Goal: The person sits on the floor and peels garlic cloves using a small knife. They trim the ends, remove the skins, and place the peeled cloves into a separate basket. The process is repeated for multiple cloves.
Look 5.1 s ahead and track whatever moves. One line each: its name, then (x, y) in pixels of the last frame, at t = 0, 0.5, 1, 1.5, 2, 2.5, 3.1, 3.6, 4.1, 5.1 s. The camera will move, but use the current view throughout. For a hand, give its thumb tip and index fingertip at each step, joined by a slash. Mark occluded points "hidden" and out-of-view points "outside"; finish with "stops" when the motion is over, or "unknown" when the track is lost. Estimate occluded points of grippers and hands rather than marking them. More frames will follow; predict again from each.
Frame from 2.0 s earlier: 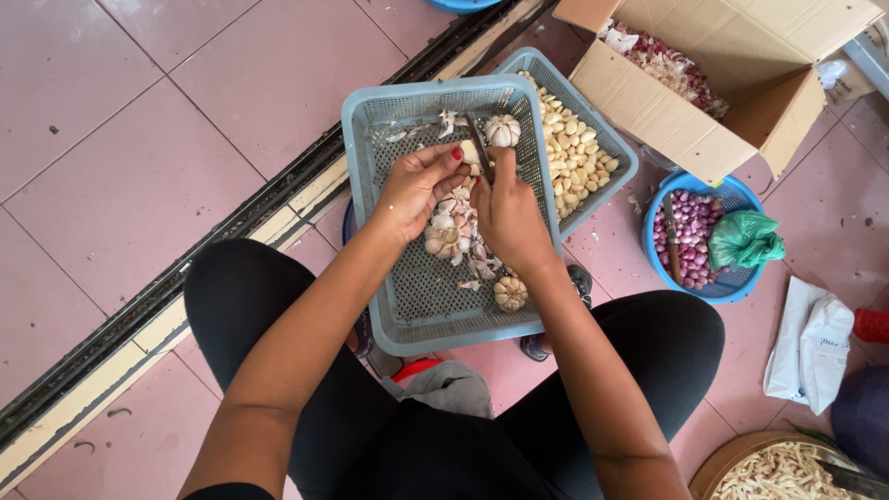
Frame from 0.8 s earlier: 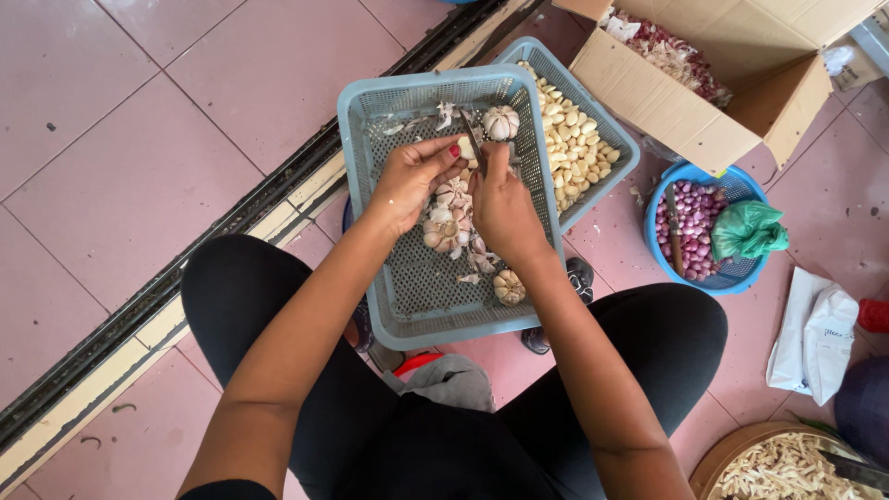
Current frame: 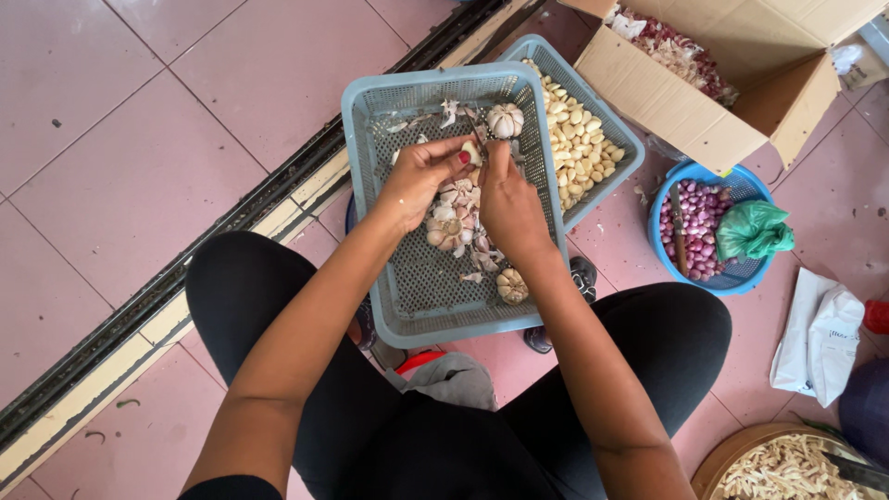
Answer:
small knife: (482, 142) (547, 114) (482, 149) (483, 149) (480, 149) (499, 141) (478, 144) (479, 140) (491, 140) (475, 145)
large garlic clove: (469, 151) (478, 171) (471, 146) (473, 146) (471, 149) (469, 137) (462, 137) stops
left hand: (466, 154)/(476, 140) (472, 170)/(481, 159) (464, 150)/(469, 128) (465, 153)/(464, 130) (463, 158)/(463, 139) (464, 148)/(460, 128) (459, 149)/(455, 126) (461, 152)/(454, 139) (462, 155)/(455, 141) (457, 146)/(458, 123)
right hand: (484, 166)/(492, 149) (539, 151)/(547, 144) (482, 181)/(492, 141) (476, 179)/(488, 136) (481, 174)/(485, 138) (503, 169)/(505, 136) (480, 175)/(493, 139) (482, 175)/(490, 145) (491, 167)/(500, 140) (475, 174)/(488, 136)

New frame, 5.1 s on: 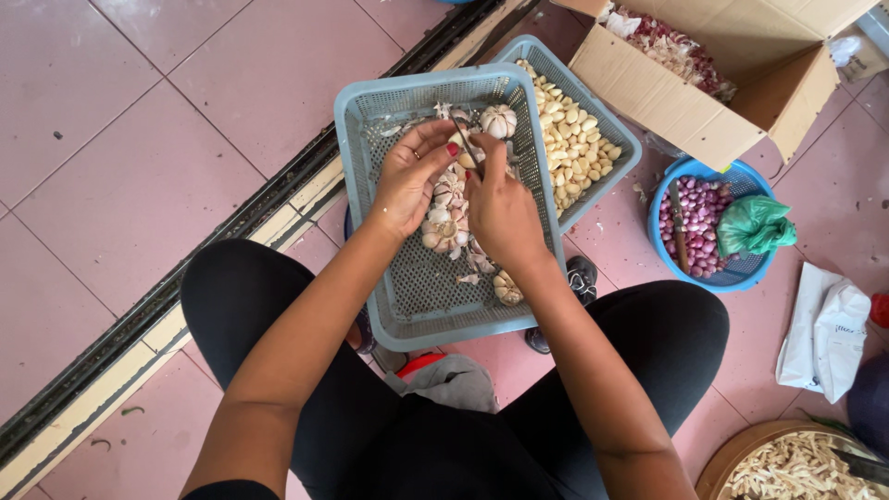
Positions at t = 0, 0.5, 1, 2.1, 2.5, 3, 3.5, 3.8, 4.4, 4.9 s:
small knife: (468, 147) (469, 147) (545, 131) (542, 158) (490, 144) (492, 135) (510, 122) (505, 136) (494, 151) (498, 145)
large garlic clove: (457, 144) (467, 162) (520, 148) hidden hidden hidden hidden hidden hidden hidden
small pale garlic clove: hidden hidden hidden (461, 175) (475, 146) (478, 150) (496, 146) hidden hidden hidden
left hand: (451, 149)/(451, 126) (458, 162)/(458, 138) (473, 186)/(476, 161) (452, 177)/(467, 166) (474, 158)/(473, 135) (477, 159)/(477, 137) (490, 168)/(487, 133) (450, 178)/(470, 165) (471, 163)/(480, 145) (469, 160)/(477, 147)
right hand: (469, 176)/(481, 138) (466, 179)/(477, 146) (526, 165)/(518, 156) (525, 177)/(542, 144) (493, 171)/(499, 138) (493, 170)/(502, 144) (504, 158)/(517, 136) (506, 164)/(516, 144) (498, 165)/(504, 155) (493, 172)/(504, 155)

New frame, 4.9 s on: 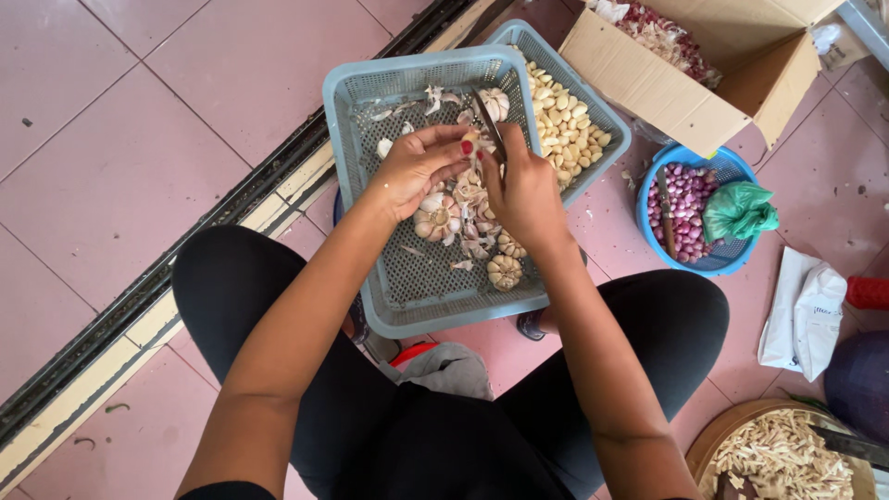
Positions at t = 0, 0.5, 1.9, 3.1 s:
small knife: (492, 129) (556, 118) (479, 128) (490, 135)
garlic clove with papery skin: (471, 142) (474, 146) (471, 153) (477, 160)
left hand: (461, 145)/(469, 132) (472, 149)/(479, 134) (468, 163)/(466, 145) (467, 169)/(471, 150)
right hand: (487, 157)/(497, 139) (538, 123)/(539, 114) (481, 166)/(490, 147) (491, 167)/(499, 152)

